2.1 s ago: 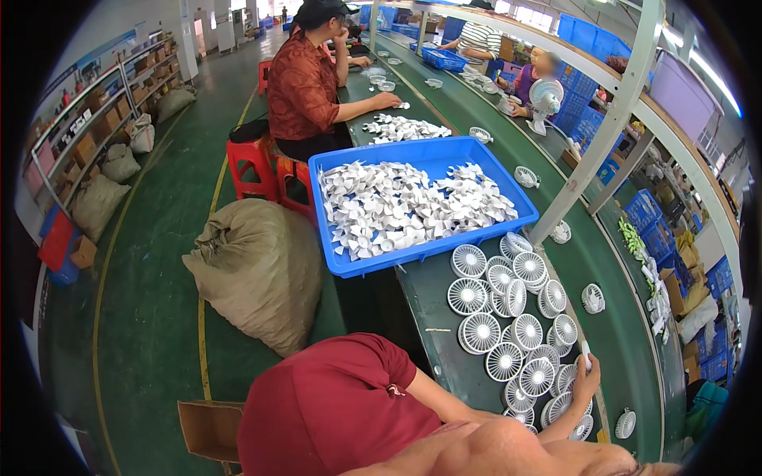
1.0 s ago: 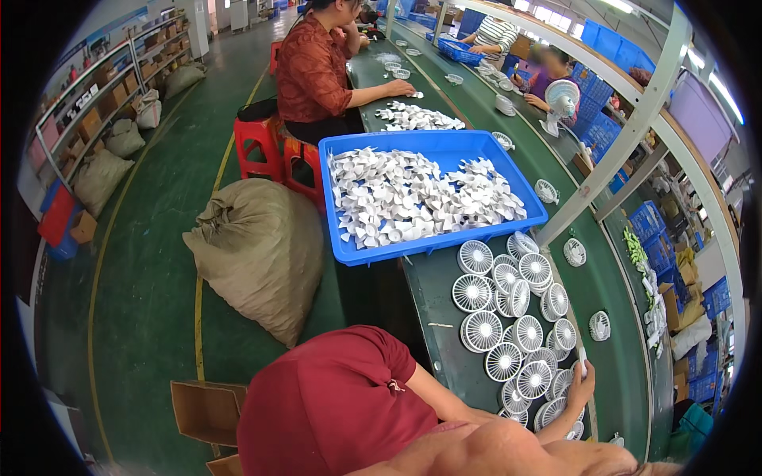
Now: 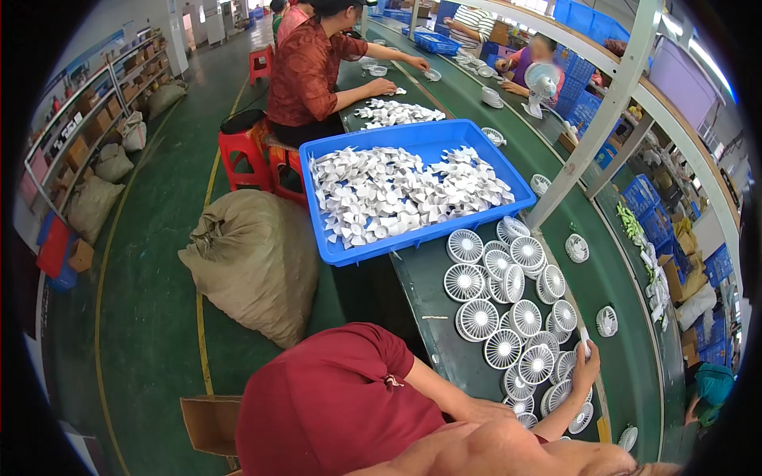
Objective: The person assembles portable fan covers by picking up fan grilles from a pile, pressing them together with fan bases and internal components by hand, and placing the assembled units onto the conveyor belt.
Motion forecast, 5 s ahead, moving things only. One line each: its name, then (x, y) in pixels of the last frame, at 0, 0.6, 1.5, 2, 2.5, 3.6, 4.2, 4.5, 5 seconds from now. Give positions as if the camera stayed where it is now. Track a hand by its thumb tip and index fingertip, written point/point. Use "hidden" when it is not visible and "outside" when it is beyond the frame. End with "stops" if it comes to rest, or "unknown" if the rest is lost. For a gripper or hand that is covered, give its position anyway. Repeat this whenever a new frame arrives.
white round fan grille: (585, 343) (585, 346) (635, 342) (627, 346) (634, 313) (670, 281) (648, 321) (642, 366) (646, 399)
white fan base with blades: (607, 321) (607, 321) (607, 321) (665, 308) (665, 286) (672, 277) (659, 319) (638, 367) (644, 399)
white fan base with blades: (576, 248) (576, 248) (576, 248) (576, 248) (576, 248) (576, 248) (576, 248) (576, 248) (658, 355)
left hand: (489, 443)/(492, 442) (490, 444)/(493, 444) (526, 414)/(536, 414) (578, 374)/(587, 371) (580, 323)/(580, 328) (589, 306)/(595, 283) (598, 313)/(599, 305) (593, 315)/(591, 305) (597, 320)/(593, 316)
right hand: (580, 345)/(587, 342) (579, 350)/(587, 346) (621, 350)/(627, 350) (608, 352)/(623, 353) (587, 338)/(612, 326) (597, 314)/(593, 294) (600, 318)/(608, 317) (606, 366)/(623, 367) (576, 352)/(595, 345)

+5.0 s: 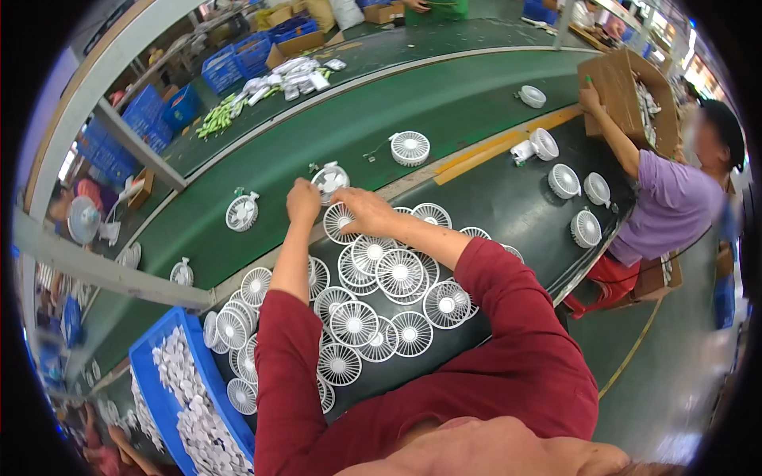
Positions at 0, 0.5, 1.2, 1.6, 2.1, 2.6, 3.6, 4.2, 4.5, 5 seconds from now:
white fan base with blades: (330, 182) (310, 217) (312, 228) (326, 186) (448, 119) stops
white round fan grille: (343, 221) (323, 202) (322, 213) (333, 177) (448, 115) stops
white fan base with blades: (242, 213) (242, 213) (242, 213) (242, 213) (293, 177) (302, 183) (317, 213) (371, 159) (416, 137) (416, 137)
white round fan grille: hidden hidden hidden hidden (383, 247) (374, 208) (329, 191) (372, 155) (418, 133) (418, 133)
white fan base with blades: (181, 275) (181, 275) (181, 275) (181, 275) (181, 275) (181, 275) (181, 275) (181, 275) (259, 221) (264, 227)
white round fan grille: hidden hidden hidden hidden hidden hidden hidden (392, 225) (392, 225) (342, 238)
left hand: (305, 184)/(301, 188) (315, 225)/(308, 206) (278, 263)/(283, 250) (297, 224)/(284, 214) (282, 180)/(270, 188) (290, 211)/(279, 194) (282, 272)/(265, 259) (265, 240)/(242, 227) (246, 224)/(232, 222) (247, 230)/(253, 223)
right hand: (340, 231)/(331, 202) (328, 198)/(320, 178) (305, 282)/(287, 236) (308, 196)/(306, 178) (369, 282)/(339, 250) (355, 251)/(329, 214) (287, 267)/(281, 231) (347, 185)/(345, 153) (348, 276)/(329, 241) (329, 240)/(322, 220)

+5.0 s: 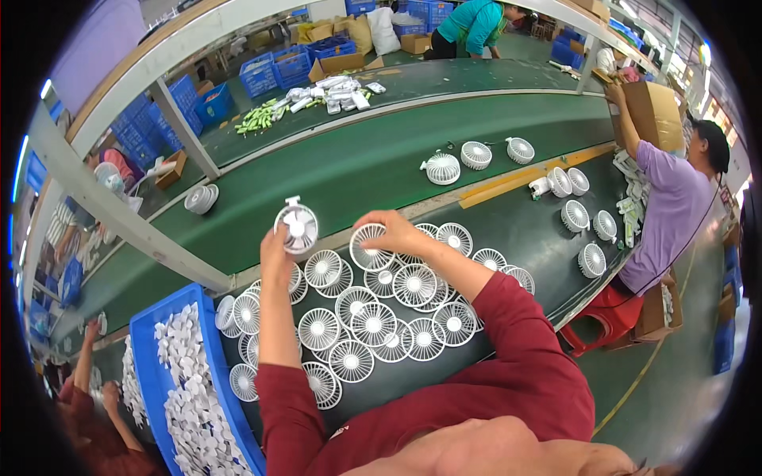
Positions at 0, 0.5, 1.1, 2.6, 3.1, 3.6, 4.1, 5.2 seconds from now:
white fan base with blades: (296, 227) (335, 291) (325, 303) (476, 149) stops
white round fan grille: (371, 246) (329, 278) (310, 294) (477, 147) stops
stack of white fan grilles: (201, 199) (201, 199) (201, 199) (296, 136) (272, 167) (310, 211) (314, 251) (327, 246)
left hand: (281, 226)/(287, 222) (301, 270)/(317, 255) (303, 298)/(289, 281) (352, 338)/(344, 330) (340, 331)/(335, 326) (327, 322)/(300, 304) (302, 310)/(269, 298) (308, 302)/(295, 290)
right hand: (361, 246)/(356, 228) (330, 281)/(316, 257) (312, 295)/(297, 272) (283, 139)/(283, 125) (251, 182)/(250, 162) (300, 247)/(270, 222) (303, 304)/(283, 283) (325, 291)/(328, 277)

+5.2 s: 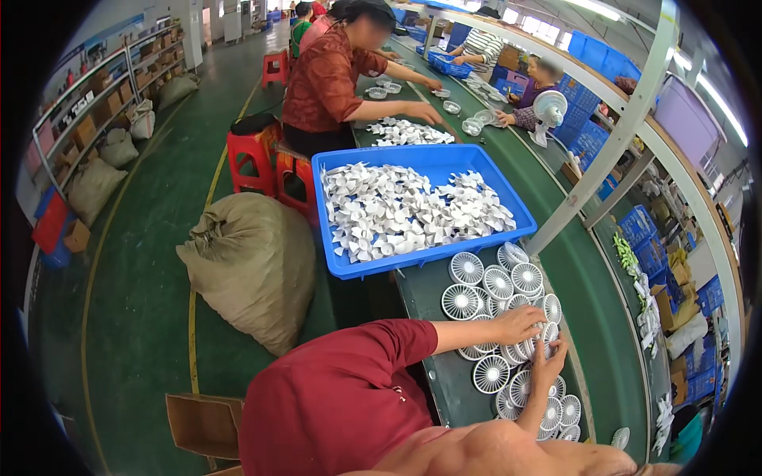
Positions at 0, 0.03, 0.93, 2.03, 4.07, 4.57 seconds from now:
stack of white fan grilles: (547, 338) (547, 338) (546, 339) (554, 348) hidden (558, 349)
right hand: (538, 343)/(549, 345) (538, 343)/(550, 344) (537, 343)/(555, 332) (542, 347)/(564, 341) unknown

